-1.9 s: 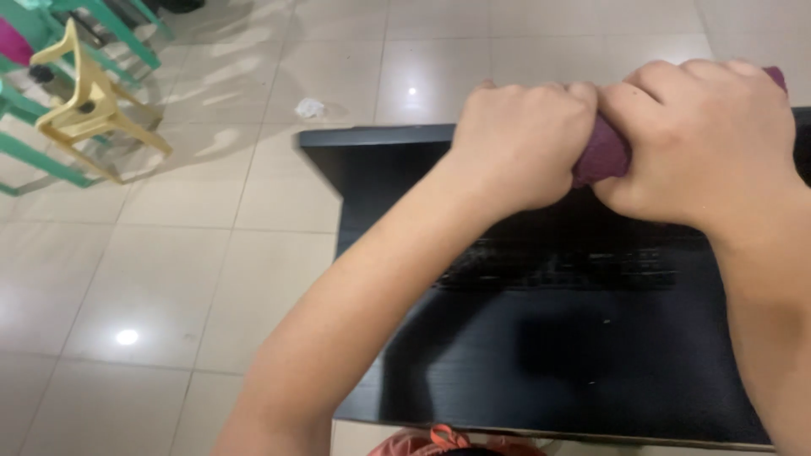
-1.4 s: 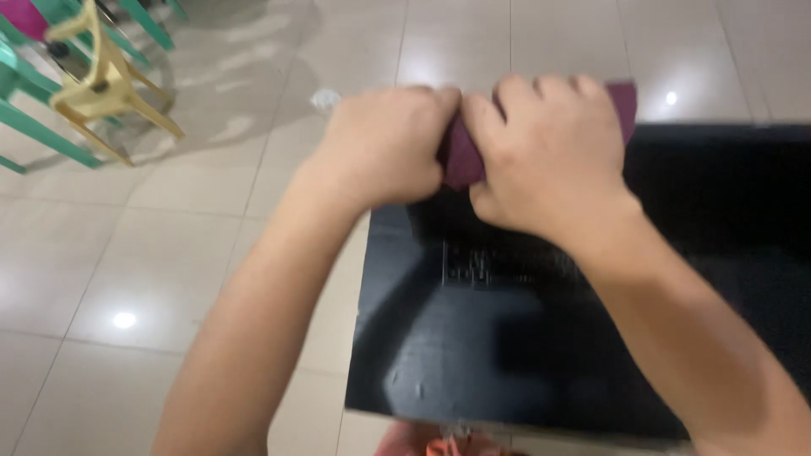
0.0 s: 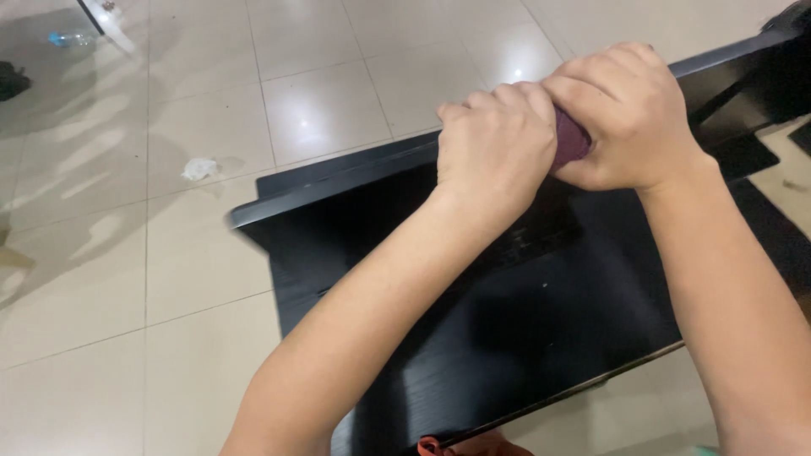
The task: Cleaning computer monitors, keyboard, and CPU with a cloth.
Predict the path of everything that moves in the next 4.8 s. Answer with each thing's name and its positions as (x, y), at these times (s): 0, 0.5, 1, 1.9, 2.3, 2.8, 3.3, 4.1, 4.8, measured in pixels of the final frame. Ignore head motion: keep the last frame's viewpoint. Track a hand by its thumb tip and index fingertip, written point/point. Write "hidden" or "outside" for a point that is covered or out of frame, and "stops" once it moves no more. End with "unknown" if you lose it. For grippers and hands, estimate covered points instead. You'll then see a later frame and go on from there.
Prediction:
purple cloth: (570, 133) (659, 32) (457, 183) (392, 230) (346, 246) (462, 177) (573, 98) (637, 124) (413, 234)
left hand: (523, 120)/(509, 94) (615, 78)/(622, 7) (412, 218)/(385, 181) (259, 263)/(268, 245) (257, 271)/(269, 253) (247, 265)/(264, 263) (246, 263)/(266, 276) (248, 265)/(267, 270) (244, 276)/(251, 266)
right hand: (542, 139)/(546, 88) (620, 74)/(685, 16) (434, 221)/(452, 179) (393, 234)/(360, 225) (353, 249)/(316, 241) (422, 219)/(443, 168) (509, 147)/(593, 119) (613, 122)/(643, 117) (370, 253)/(381, 248)

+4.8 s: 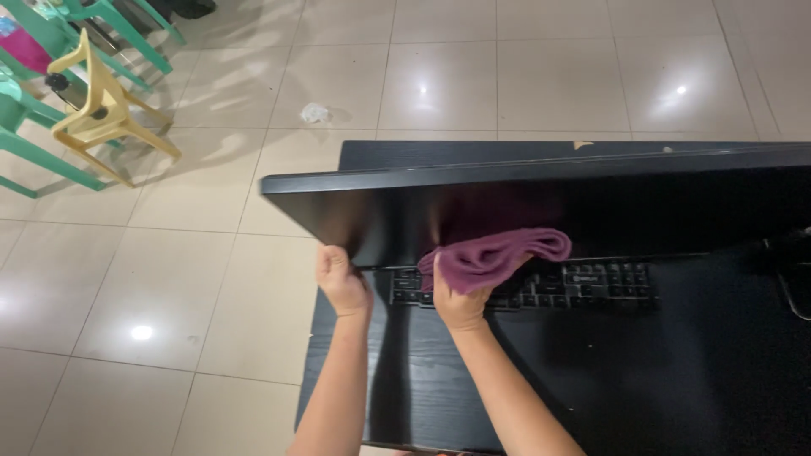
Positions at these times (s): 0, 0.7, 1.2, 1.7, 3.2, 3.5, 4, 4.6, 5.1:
purple cloth: (492, 257) (421, 308) (415, 284) (505, 287) (557, 295) (620, 276) (633, 277) (594, 298) (690, 286)
left hand: (331, 245)/(339, 238) (340, 278)/(362, 255) (350, 290)/(362, 265) (341, 278)/(358, 257) (441, 292)/(458, 278) (453, 295)/(489, 267) (456, 294)/(490, 271) (479, 282)/(519, 260) (475, 279)/(510, 259)
right hand: (445, 260)/(456, 259) (428, 316)/(407, 302) (411, 304)/(393, 284) (506, 300)/(483, 275) (576, 308)/(547, 291) (614, 302)/(607, 270) (640, 307)/(641, 292) (612, 308)/(589, 297) (646, 288)/(660, 270)

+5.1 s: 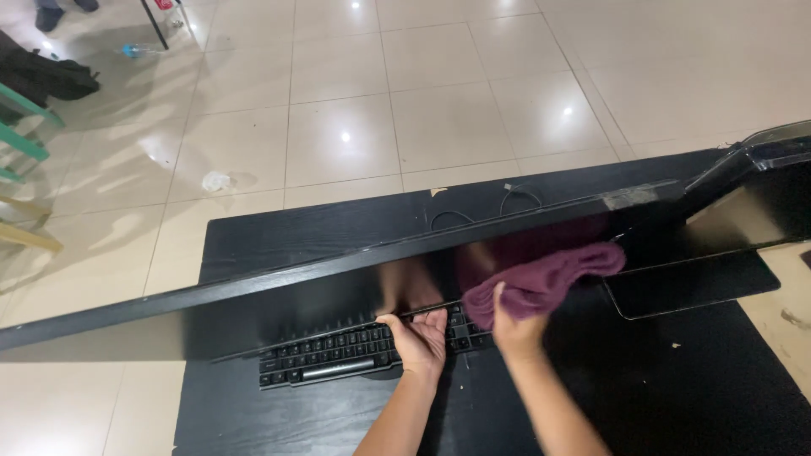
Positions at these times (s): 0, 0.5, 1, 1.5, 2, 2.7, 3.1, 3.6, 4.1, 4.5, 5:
purple cloth: (542, 282) (595, 245) (527, 283) (437, 289) (491, 305) (753, 159) outside outside outside outside outside
left hand: (377, 313)/(411, 289) (377, 311)/(412, 285) (380, 312)/(416, 288) (389, 296)/(416, 274) (454, 316)/(477, 299) (644, 221)/(621, 190) (669, 225)/(640, 200) (715, 212)/(686, 186) outside outside outside
right hand: (511, 291)/(519, 273) (541, 257)/(551, 252) (519, 275)/(533, 265) (429, 303)/(441, 290) (497, 324)/(510, 295) (735, 218)/(780, 168) (806, 208)/outside outside outside outside outside

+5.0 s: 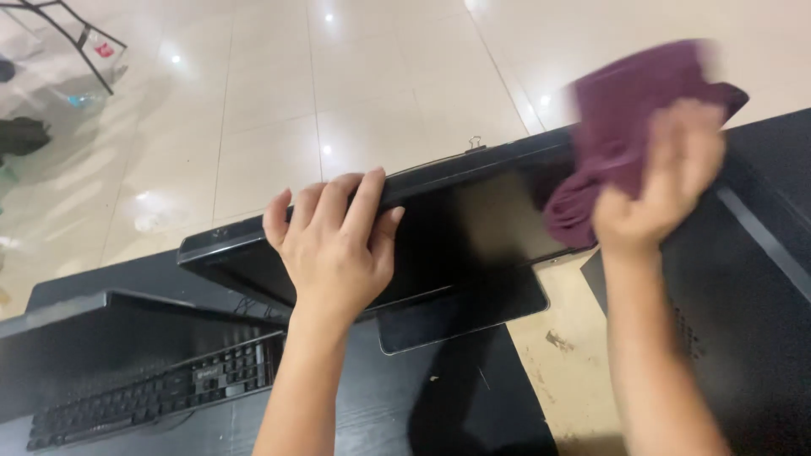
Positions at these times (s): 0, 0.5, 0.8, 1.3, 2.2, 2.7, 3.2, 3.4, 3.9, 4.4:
purple cloth: (634, 133) (611, 170) (527, 254) (533, 264) (510, 276) (530, 250) (463, 300) (533, 246) (394, 308) (332, 282)
left hand: (396, 202)/(377, 165) (397, 198)/(381, 170) (394, 198)/(377, 169) (399, 200)/(381, 172) (411, 223)/(394, 178) (309, 315)/(296, 294) (309, 310)/(314, 289) (308, 311)/(317, 288) (312, 309)/(319, 288) (322, 310)/(330, 291)
right hand: (618, 153)/(655, 109) (585, 179)/(643, 157) (542, 234)/(568, 222) (546, 243)/(554, 234) (516, 261)/(528, 256) (512, 244)/(530, 231) (462, 282)/(490, 266) (534, 228)/(566, 220) (382, 323)/(361, 305) (313, 303)/(298, 277)

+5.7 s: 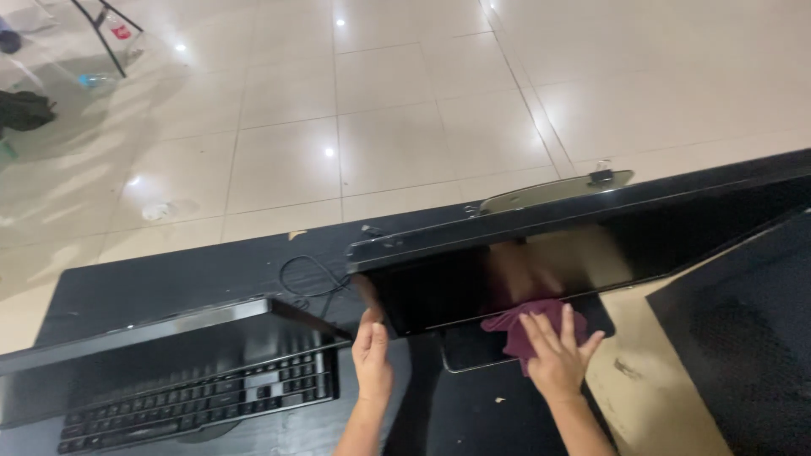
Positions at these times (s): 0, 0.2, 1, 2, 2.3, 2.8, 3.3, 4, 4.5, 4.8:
purple cloth: (535, 329) (560, 327) (532, 347) (487, 372) (443, 399) (548, 361) (613, 327) (801, 206) (624, 233) (454, 274)
left hand: (383, 327)/(384, 308) (382, 325)/(369, 301) (375, 329)/(366, 311) (396, 334)/(384, 317) (405, 334)/(389, 314) (396, 332)/(368, 318) (377, 330)/(355, 318) (375, 345)/(351, 329) (385, 346)/(363, 330) (396, 354)/(372, 335)
right hand: (536, 353)/(520, 315) (570, 340)/(558, 305) (545, 353)/(521, 325) (495, 368)/(481, 351) (443, 380)/(431, 365) (560, 352)/(541, 330) (634, 313)/(642, 298) outside (565, 229)/(566, 204) (406, 323)/(397, 278)

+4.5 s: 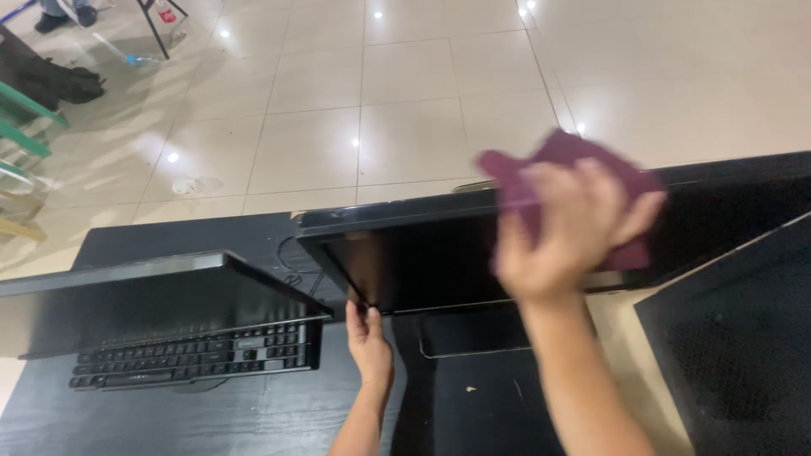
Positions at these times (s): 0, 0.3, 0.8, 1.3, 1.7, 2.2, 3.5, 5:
purple cloth: (573, 203) (412, 231) (503, 337) (589, 336) (618, 319) (536, 332) outside outside
left hand: (373, 311)/(354, 295) (383, 320)/(364, 301) (399, 318)/(367, 303) (538, 359)/(514, 321) (545, 362)/(514, 320) (503, 348)/(487, 323) outside/(584, 416) outside
right hand: (516, 194)/(524, 173) (365, 271)/(358, 228) (504, 366)/(481, 347) (553, 336)/(566, 304) (557, 297)/(565, 274) (491, 355)/(480, 323) outside outside

